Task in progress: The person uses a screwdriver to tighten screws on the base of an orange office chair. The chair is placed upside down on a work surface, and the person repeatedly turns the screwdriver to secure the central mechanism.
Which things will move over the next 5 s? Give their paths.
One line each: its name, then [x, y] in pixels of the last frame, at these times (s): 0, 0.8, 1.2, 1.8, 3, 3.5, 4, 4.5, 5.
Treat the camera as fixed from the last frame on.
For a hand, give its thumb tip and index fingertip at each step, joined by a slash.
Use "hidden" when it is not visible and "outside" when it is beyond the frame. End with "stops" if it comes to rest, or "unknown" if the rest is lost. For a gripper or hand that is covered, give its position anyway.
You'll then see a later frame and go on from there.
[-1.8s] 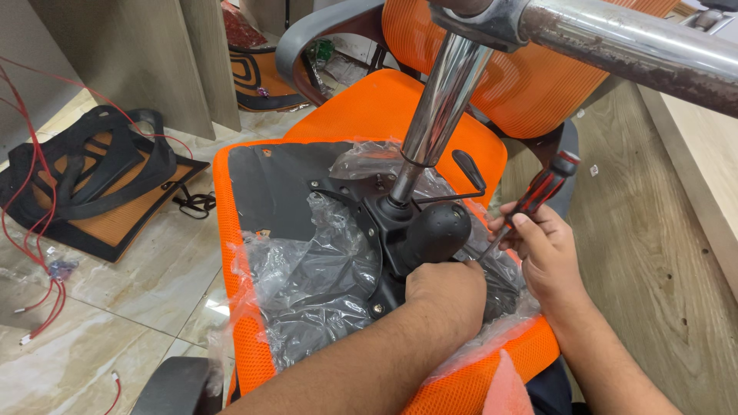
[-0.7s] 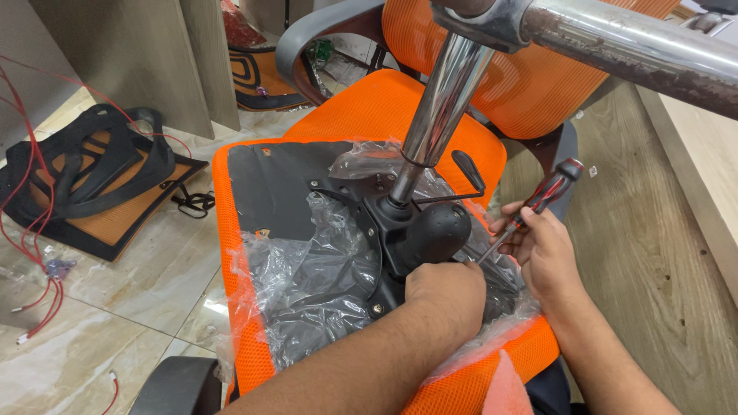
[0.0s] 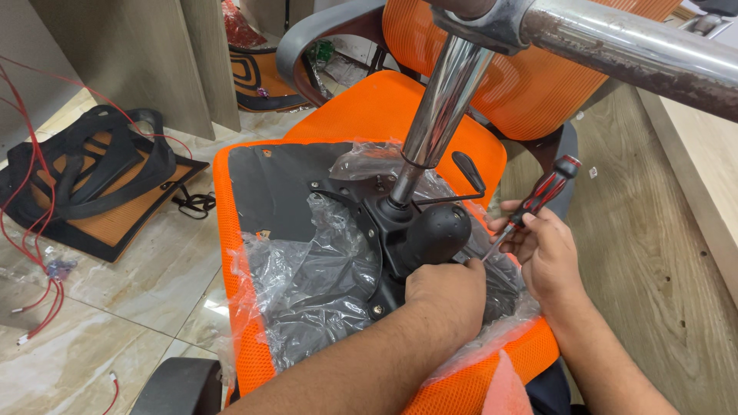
right hand: [531, 217]/[508, 208] [521, 217]/[508, 207] [519, 211]/[507, 210] [515, 214]/[516, 213] [515, 218]/[509, 211] [534, 221]/[507, 204] [520, 214]/[508, 211] [512, 214]/[507, 209] [522, 215]/[505, 206]

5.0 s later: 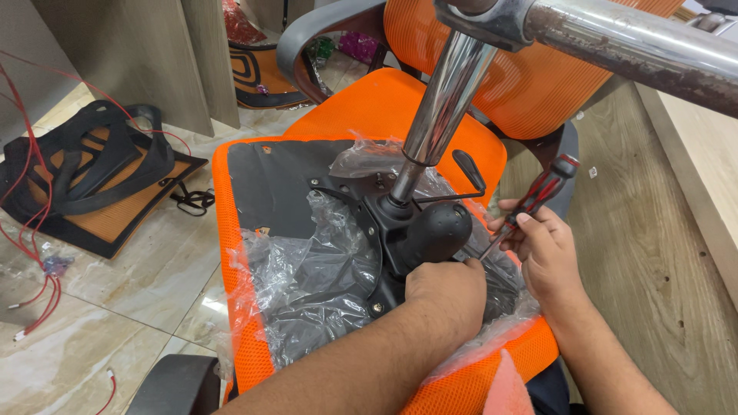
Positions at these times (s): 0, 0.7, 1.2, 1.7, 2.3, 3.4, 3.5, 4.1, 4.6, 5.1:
red and black screwdriver: [532, 201] [528, 198] [539, 205] [543, 209] [542, 214] [527, 203] [523, 202] [521, 202] [515, 201] [528, 210]
left hand: [461, 313]/[458, 276] [460, 314]/[459, 283] [460, 315]/[457, 284] [460, 315]/[459, 286] [458, 313]/[457, 286] [464, 308]/[458, 286] [465, 308]/[458, 288] [474, 306]/[459, 286] stops
right hand: [524, 215]/[506, 206] [520, 215]/[507, 210] [529, 216]/[509, 206] [518, 214]/[514, 218] [512, 220]/[516, 218] [520, 216]/[503, 212] [515, 220]/[501, 214] [509, 220]/[499, 215] [505, 222]/[498, 218] [498, 224]/[505, 216]

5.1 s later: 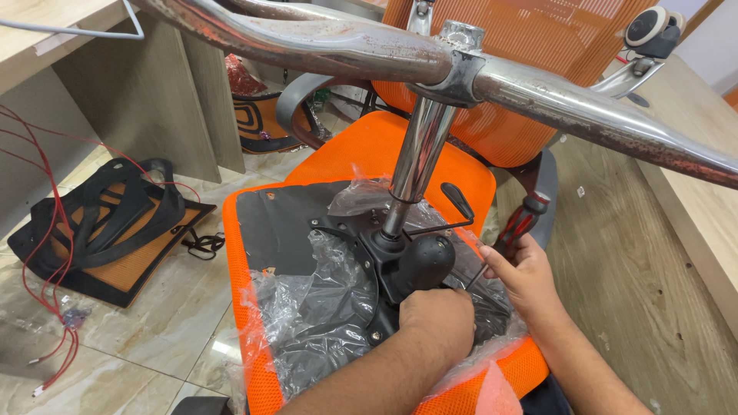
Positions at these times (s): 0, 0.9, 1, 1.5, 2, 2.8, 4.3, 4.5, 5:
left hand: [469, 329]/[454, 311] [459, 333]/[453, 315] [461, 333]/[455, 315] [463, 335]/[455, 318] [458, 335]/[454, 318] [457, 332]/[455, 314] [474, 248]/[449, 241] [475, 233]/[453, 221] [443, 201]/[423, 181]
right hand: [486, 249]/[492, 241] [493, 247]/[489, 244] [490, 249]/[494, 246] [489, 247]/[492, 248] [488, 255]/[484, 244] [487, 254]/[496, 243] [494, 246]/[491, 242] [498, 246]/[494, 243] [500, 242]/[494, 241]

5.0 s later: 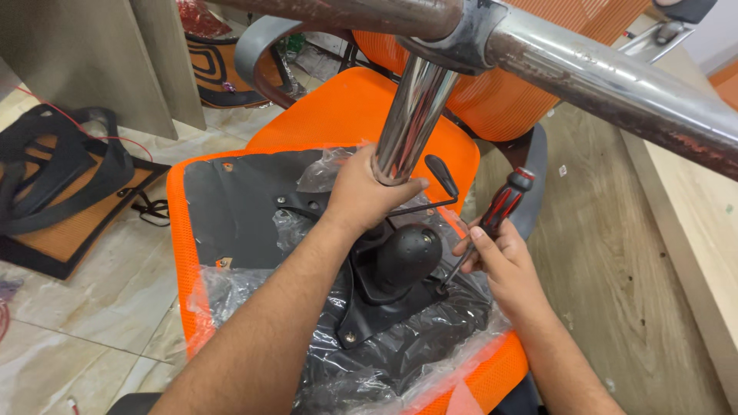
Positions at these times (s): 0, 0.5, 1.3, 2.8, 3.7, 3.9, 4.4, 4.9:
red and black screwdriver: [494, 217] [487, 217] [485, 230] [499, 225] [477, 220] [473, 223] [465, 223] [467, 221]
left hand: [422, 183]/[401, 158] [431, 175]/[413, 158] [409, 182]/[394, 171] [460, 310]/[472, 246] [465, 260]/[458, 251] [463, 261]/[454, 255] stops
right hand: [478, 229]/[472, 226] [473, 231]/[466, 230] [468, 247]/[462, 241] [491, 246]/[468, 239] outside outside outside outside

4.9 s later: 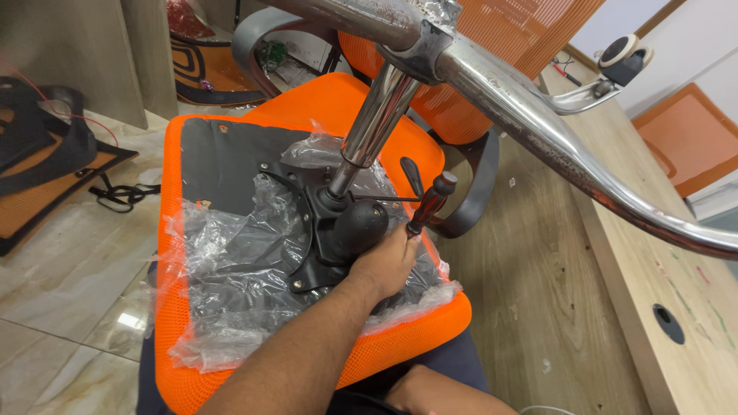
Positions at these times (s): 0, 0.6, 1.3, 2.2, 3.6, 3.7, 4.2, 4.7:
right hand: outside [356, 412]/[355, 396] outside/[329, 405] outside outside outside outside/[410, 414] [394, 410]/[386, 387]

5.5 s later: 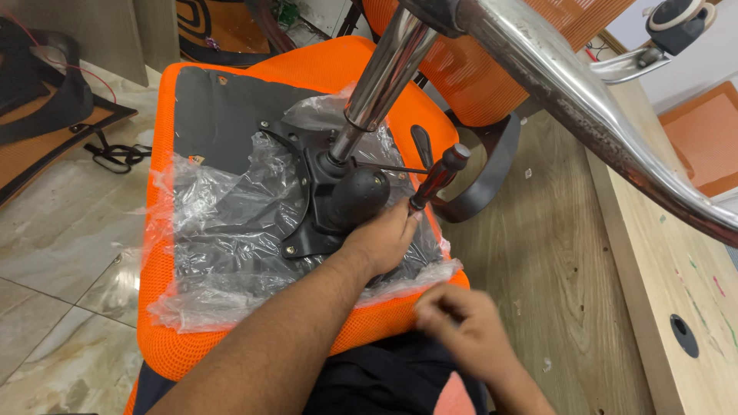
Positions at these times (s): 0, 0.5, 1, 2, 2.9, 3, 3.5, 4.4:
red and black screwdriver: [434, 183] [454, 198] [468, 204] [456, 212] [457, 191] [454, 188] [452, 181] [458, 186]
left hand: [417, 215]/[411, 210] [408, 235]/[406, 232] [430, 237]/[435, 221] [385, 223]/[372, 176] [401, 212]/[373, 169] [407, 212]/[374, 172] [414, 208]/[399, 171] [423, 266]/[407, 210]
right hand: [421, 307]/[419, 304] [430, 211]/[427, 198] [443, 210]/[428, 206] [438, 216]/[422, 215] [434, 200]/[417, 202] [436, 199]/[418, 201] [436, 196]/[419, 199] [432, 202]/[424, 208]

